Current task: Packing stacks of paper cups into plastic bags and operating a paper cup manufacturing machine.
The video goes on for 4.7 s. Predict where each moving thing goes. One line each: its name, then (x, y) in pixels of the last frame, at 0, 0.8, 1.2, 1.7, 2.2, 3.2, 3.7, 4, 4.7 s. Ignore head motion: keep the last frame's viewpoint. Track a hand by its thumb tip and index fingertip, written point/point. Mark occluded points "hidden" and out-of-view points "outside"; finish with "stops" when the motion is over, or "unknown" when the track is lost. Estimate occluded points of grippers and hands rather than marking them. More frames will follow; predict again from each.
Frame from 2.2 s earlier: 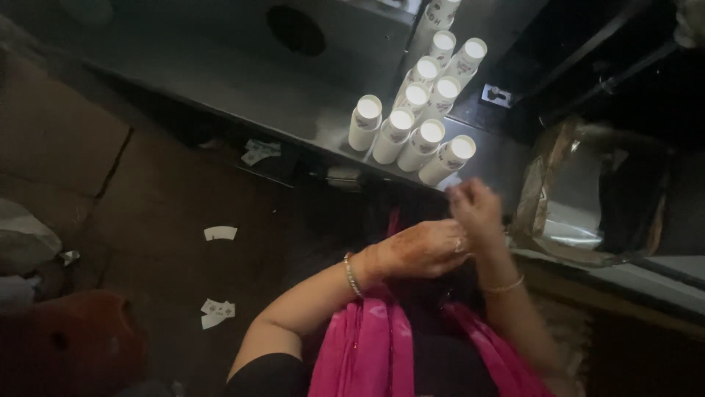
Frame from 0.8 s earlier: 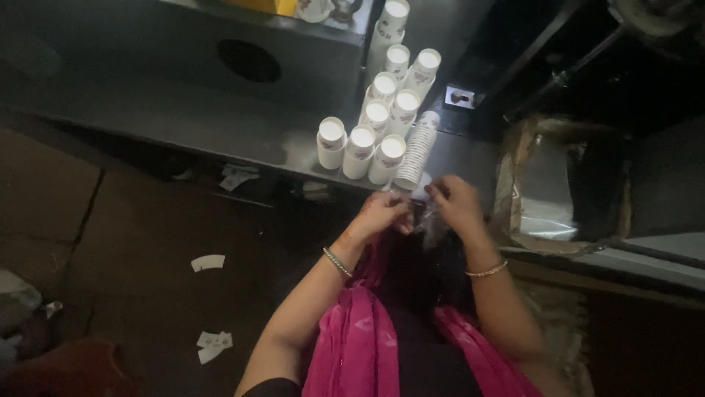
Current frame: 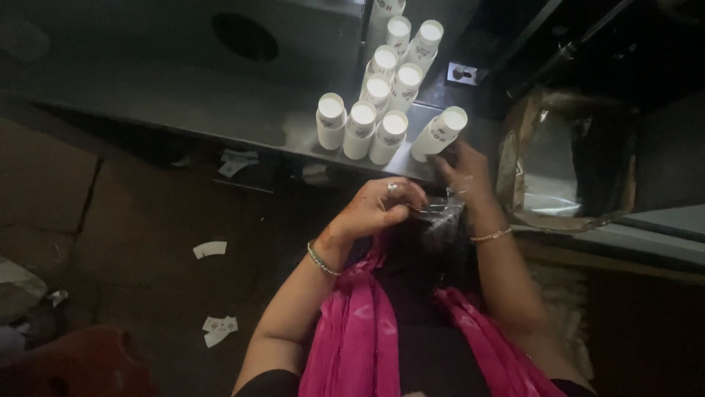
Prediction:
short stack of white paper cups: (438, 133) (443, 139) (441, 171) (431, 269) (448, 268) hidden hidden hidden hidden
clear plastic bag: (441, 218) (507, 156) (457, 162) (432, 261) (452, 263) hidden hidden hidden hidden
short stack of white paper cups: (405, 86) (405, 86) (405, 86) (405, 86) (405, 86) (405, 86) (405, 86) (405, 86) (418, 149)
clear plastic bag: hidden hidden hidden hidden hidden (572, 156) (477, 257) (407, 227) (408, 229)
left hand: (404, 213)/(419, 207) (426, 158)/(431, 155) (406, 184)/(407, 180) (432, 186)/(434, 178) (460, 245)/(459, 228) (435, 204)/(435, 207) (455, 200)/(457, 191) (405, 185)/(398, 195) (401, 210)/(405, 208)
right hand: (430, 158)/(444, 138) (484, 98)/(484, 102) (445, 167)/(441, 157) (428, 221)/(427, 216) (468, 267)/(477, 255) (561, 169)/(568, 166) (499, 233)/(499, 226) (433, 242)/(428, 240) (425, 153)/(435, 135)

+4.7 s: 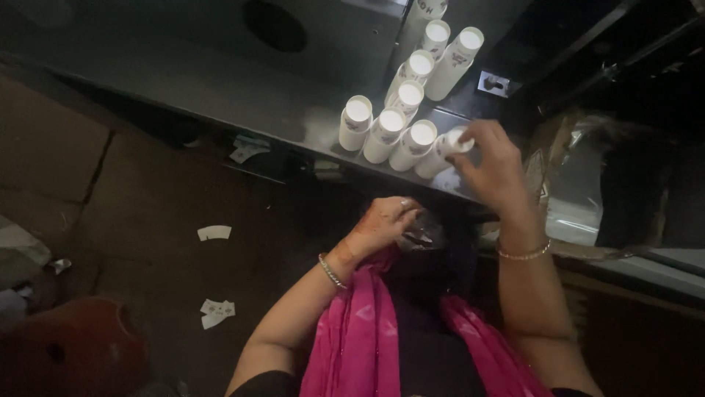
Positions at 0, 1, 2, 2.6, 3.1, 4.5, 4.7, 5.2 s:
short stack of white paper cups: (443, 152) (444, 162) (429, 220) (439, 270) hidden hidden hidden hidden
clear plastic bag: (421, 232) (451, 235) (426, 233) (439, 263) hidden hidden hidden hidden
open cardboard box: (595, 185) (595, 185) (595, 185) (595, 185) (595, 185) (610, 188) (610, 187) (597, 190)
left hand: (416, 212)/(419, 210) (449, 241)/(442, 237) (412, 188)/(414, 179) (462, 244)/(459, 215) (463, 229)/(461, 227) (621, 159)/(622, 160) (617, 150)/(622, 148) (634, 163)/(628, 148)
right hand: (449, 157)/(462, 139) (444, 212)/(448, 211) (452, 172)/(453, 167) (471, 248)/(478, 246) (588, 282)/(586, 279) (663, 215)/(669, 221) (661, 215)/(666, 220) (647, 209)/(646, 219)

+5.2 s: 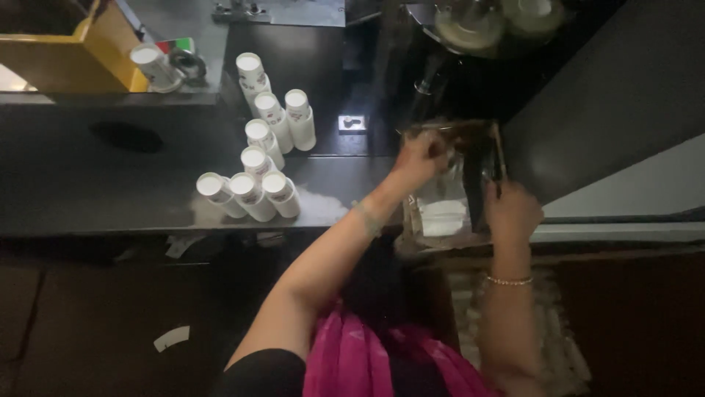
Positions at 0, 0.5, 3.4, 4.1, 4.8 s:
tall stack of white paper cups: hidden hidden hidden (320, 96) (314, 115)
small plastic pouch of greenish seeds: (443, 152) (344, 298) (323, 277) (327, 279) (334, 273)
open cardboard box: (454, 185) (455, 191) (447, 162) stops
left hand: (450, 156)/(443, 147) (351, 279)/(345, 271) (320, 272)/(323, 267) (321, 280)/(319, 272) (329, 271)/(329, 263)
right hand: (493, 183)/(502, 190) (478, 189)/(497, 207) unknown

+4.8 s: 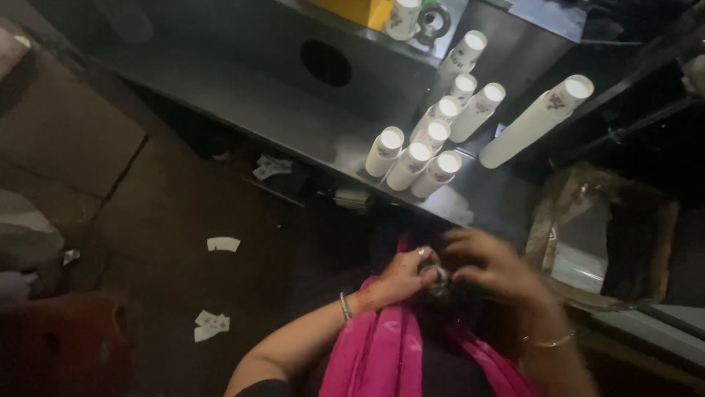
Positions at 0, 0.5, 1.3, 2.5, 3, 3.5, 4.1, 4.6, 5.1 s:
small plastic pouch of greenish seeds: (436, 277) (428, 257) (458, 262) (453, 247) (455, 248) (456, 252) (443, 242) (446, 242) (450, 239)
left hand: (434, 273)/(434, 265) (403, 251)/(404, 239) (396, 248)/(401, 239) (375, 220)/(380, 226) (383, 238)/(392, 230) (386, 241)/(396, 233) (374, 219)/(375, 217) (371, 214)/(379, 211) (376, 214)/(393, 214)
right hand: (458, 273)/(452, 245) (452, 276)/(451, 272) (493, 261)/(492, 254) (489, 253)/(492, 247) (490, 254)/(493, 248) (491, 256)/(493, 250) (478, 258)/(477, 244) (475, 250)/(473, 239) (478, 248)/(475, 238)

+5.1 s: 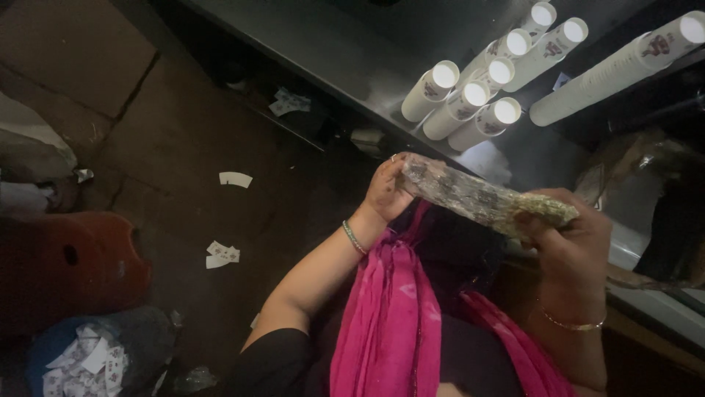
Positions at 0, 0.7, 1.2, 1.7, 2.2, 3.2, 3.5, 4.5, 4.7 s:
small plastic pouch of greenish seeds: (488, 198) (491, 200) (497, 197) (500, 193) (504, 196) (447, 208) (465, 219) (492, 212) hidden
left hand: (405, 159)/(424, 160) (407, 156)/(424, 158) (411, 156)/(421, 154) (416, 156)/(422, 152) (418, 156)/(426, 153) (444, 186)/(449, 184) (433, 178)/(438, 180) (463, 187)/(470, 198) (571, 180)/(585, 218)
right hand: (523, 215)/(522, 204) (527, 220)/(523, 211) (537, 212)/(536, 209) (547, 206)/(548, 205) (548, 207)/(545, 215) (450, 216)/(450, 200) (476, 220)/(464, 209) (506, 219)/(509, 209) (509, 204)/(512, 197)

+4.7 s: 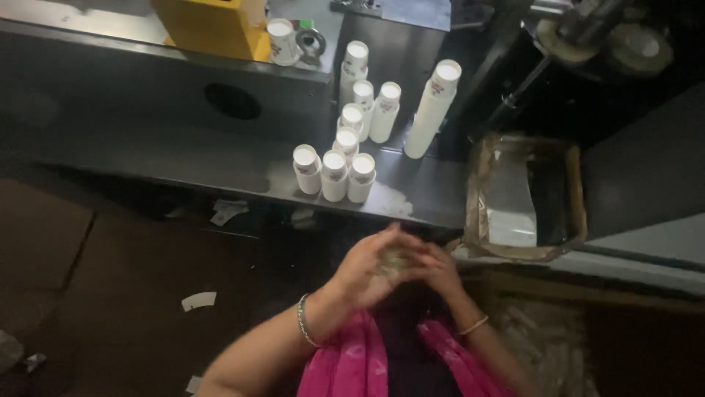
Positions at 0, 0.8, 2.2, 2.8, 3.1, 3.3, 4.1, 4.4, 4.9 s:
small plastic pouch of greenish seeds: hidden hidden (401, 280) (417, 248) (392, 248) (392, 271) (385, 286) (391, 292) (419, 299)
left hand: (392, 226)/(416, 248) (403, 241)/(430, 257) (382, 285)/(384, 277) (417, 248)/(421, 245) (399, 259)/(396, 255) (402, 280)/(398, 271) (382, 260)/(383, 256) (388, 273)/(388, 267) (415, 293)/(414, 287)
right hand: (417, 260)/(417, 253) (409, 231)/(409, 225) (445, 283)/(443, 277) (402, 257)/(396, 251) (404, 269)/(401, 265) (412, 274)/(408, 272) (405, 273)/(400, 266) (402, 279)/(400, 270) (440, 280)/(445, 278)

